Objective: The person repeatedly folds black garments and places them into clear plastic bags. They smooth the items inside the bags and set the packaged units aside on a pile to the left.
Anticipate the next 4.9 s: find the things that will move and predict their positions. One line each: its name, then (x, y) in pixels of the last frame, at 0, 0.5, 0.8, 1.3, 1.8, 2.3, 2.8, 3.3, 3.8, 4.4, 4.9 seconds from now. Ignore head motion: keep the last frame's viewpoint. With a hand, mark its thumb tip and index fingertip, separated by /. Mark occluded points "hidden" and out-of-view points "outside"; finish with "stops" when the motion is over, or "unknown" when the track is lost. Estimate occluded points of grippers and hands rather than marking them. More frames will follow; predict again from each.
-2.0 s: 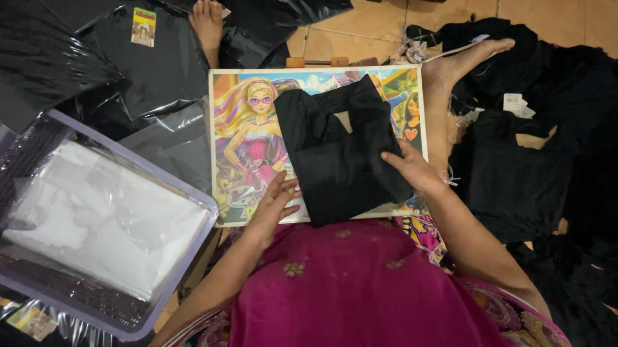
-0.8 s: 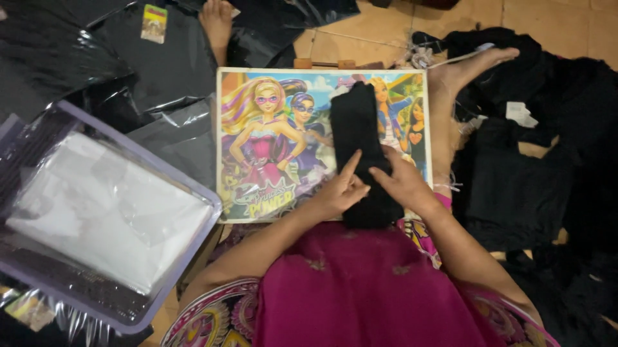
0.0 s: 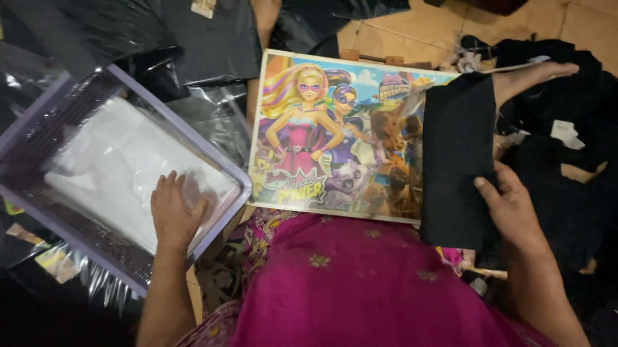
black folded garment: (460, 162) (476, 176) (480, 177) (491, 188) (499, 212) (480, 212) (441, 203) (424, 179) (418, 167) (383, 151) (379, 154)
clear plastic bag: (135, 178) (141, 167) (143, 171) (299, 129) (346, 117) (350, 116) (351, 110) (377, 108) (393, 105) (374, 93) (381, 97)
left hand: (205, 197)/(182, 175) (211, 172)/(205, 173) (206, 158)/(210, 167) (323, 153)/(321, 154) (343, 137)/(368, 127) (378, 148)/(377, 147) (385, 123)/(386, 120) (411, 151)/(411, 148) (369, 168)/(366, 167) (336, 164)/(335, 163) (337, 170)/(336, 157)
right hand: (479, 181)/(480, 160) (497, 195)/(497, 176) (500, 196)/(501, 178) (517, 209)/(514, 189) (527, 230)/(522, 209) (504, 223)/(495, 205) (459, 205)/(446, 187) (441, 177)/(432, 165) (435, 172)/(432, 162) (423, 159)/(425, 145) (439, 162)/(438, 155)

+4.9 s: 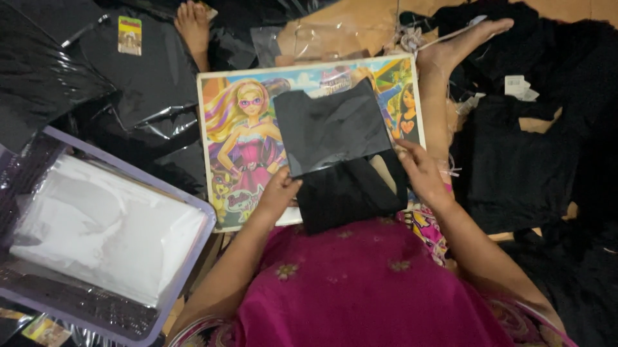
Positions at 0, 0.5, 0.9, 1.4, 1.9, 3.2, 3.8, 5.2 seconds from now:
black folded garment: (340, 157) (334, 160) (333, 156) (324, 153) (330, 151) (337, 155) (345, 75) (329, 87)
clear plastic bag: (328, 101) (327, 105) (326, 101) (316, 100) (320, 99) (333, 105) (345, 81) (332, 100)
left hand: (303, 182)/(300, 168) (290, 187)/(293, 189) (299, 186)/(300, 189) (299, 190)/(302, 187) (296, 185)/(297, 185) (290, 188)/(293, 188) (251, 89)/(254, 92) (303, 172)/(320, 156)
right hand: (399, 152)/(397, 144) (390, 167)/(389, 166) (349, 195)/(343, 184) (343, 177)/(349, 143) (383, 155)/(383, 135) (384, 176)/(381, 175) (442, 71)/(442, 73) (345, 177)/(342, 171)

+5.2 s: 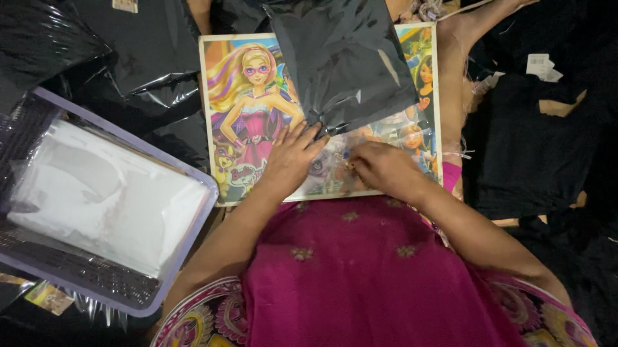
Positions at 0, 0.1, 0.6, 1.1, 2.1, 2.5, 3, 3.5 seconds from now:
black folded garment: (343, 63) (344, 61) (348, 60) (353, 67) (352, 104) (348, 105) (350, 105) (381, 134)
clear plastic bag: (346, 77) (347, 76) (352, 73) (356, 79) (352, 108) (348, 107) (350, 106) (381, 134)
left hand: (311, 154)/(329, 139) (314, 153)/(331, 137) (317, 153)/(334, 136) (317, 157)/(329, 142) (302, 167)/(305, 164) (305, 164)/(303, 158) (302, 171)/(306, 149) (324, 191)/(330, 149)
right hand: (355, 162)/(352, 156) (343, 160)/(344, 156) (340, 167)/(341, 160) (419, 214)/(418, 203) (406, 164)/(404, 160) (400, 164)/(403, 152) (406, 156)/(406, 158) (403, 166)/(390, 166)

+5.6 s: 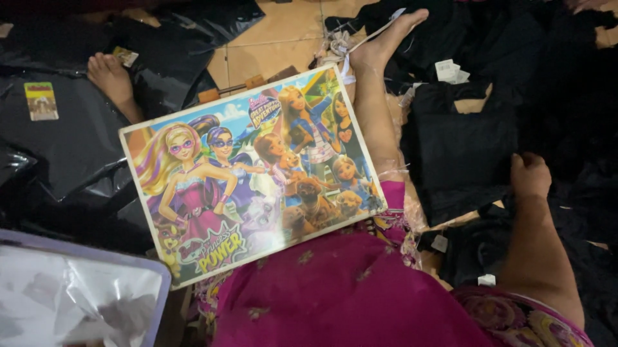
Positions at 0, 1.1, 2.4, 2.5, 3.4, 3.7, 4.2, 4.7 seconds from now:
black folded garment: (465, 152) (476, 149) (286, 172) (288, 172) (288, 167) (288, 166) (293, 165) (357, 145)
clear plastic bag: (77, 299) hidden (267, 175) (264, 175) (264, 175) (264, 175) (264, 175) (269, 156)
right hand: (516, 154)/(524, 154) (525, 155)/(525, 144) (332, 166)/(326, 152) (334, 165)/(327, 153) (341, 156)/(335, 145) (331, 168)/(329, 147) (314, 175)/(312, 153) (391, 156)/(386, 142)

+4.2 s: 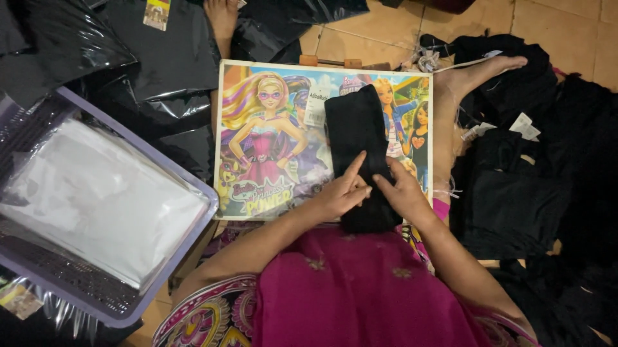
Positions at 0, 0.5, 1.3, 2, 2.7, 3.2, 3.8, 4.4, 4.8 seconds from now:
black folded garment: (362, 159) (424, 164) (423, 217) (390, 197) (379, 167) (351, 156) (349, 155) (348, 153) (354, 157)
clear plastic bag: (326, 154) (339, 143) (339, 140) (333, 126) (352, 115) (343, 105) (345, 103) (346, 98) (355, 103)
left hand: (365, 191)/(364, 152) (324, 194)/(329, 175) (331, 172)/(326, 173) (348, 155)/(343, 154) (333, 182)/(330, 179) (302, 171)/(298, 168) (302, 181)/(306, 167) (308, 181)/(307, 167) (310, 185)/(310, 167)
right hand: (372, 176)/(376, 155) (451, 185)/(450, 170) (451, 222)/(438, 209) (405, 187)/(396, 176) (398, 171)/(395, 165) (391, 165)/(390, 152) (351, 190)/(348, 174) (312, 168)/(310, 135) (349, 199)/(345, 172)

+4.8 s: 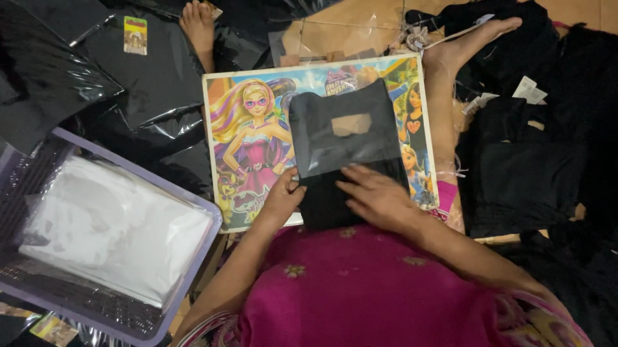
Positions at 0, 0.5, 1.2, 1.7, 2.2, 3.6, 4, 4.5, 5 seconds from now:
black folded garment: (348, 156) (344, 161) (343, 165) (352, 80) (341, 80) (328, 98) (329, 97) (354, 119) (350, 126)
clear plastic bag: (340, 101) (344, 108) (343, 136) (352, 80) (348, 100) (335, 111) (336, 109) (355, 132) (350, 134)
left hand: (308, 190)/(305, 172) (295, 182)/(296, 172) (294, 210)/(294, 208) (249, 81)/(246, 86) (274, 160)/(271, 141) (313, 179)/(326, 167) (313, 180)/(326, 166) (304, 198)/(312, 184) (303, 200)/(305, 197)
right hand: (348, 200)/(339, 174) (397, 166)/(394, 162) (401, 198)/(396, 195) (483, 68)/(488, 67) (468, 102)/(475, 98) (343, 200)/(344, 195) (350, 200)/(352, 194) (448, 270)/(462, 279) (397, 211)/(392, 201)

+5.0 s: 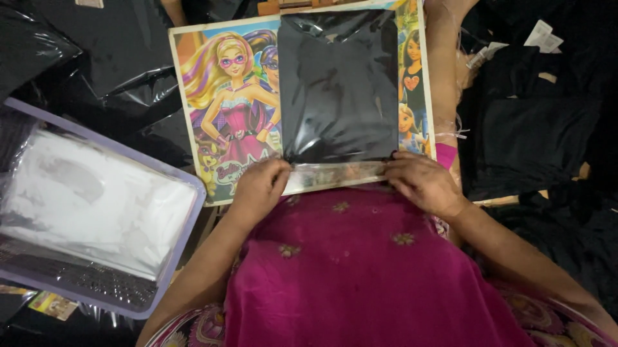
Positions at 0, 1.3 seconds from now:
black folded garment: (339, 87) (347, 103)
left hand: (289, 172)/(292, 169) (297, 160)/(293, 143)
right hand: (391, 180)/(386, 170) (395, 160)/(400, 145)

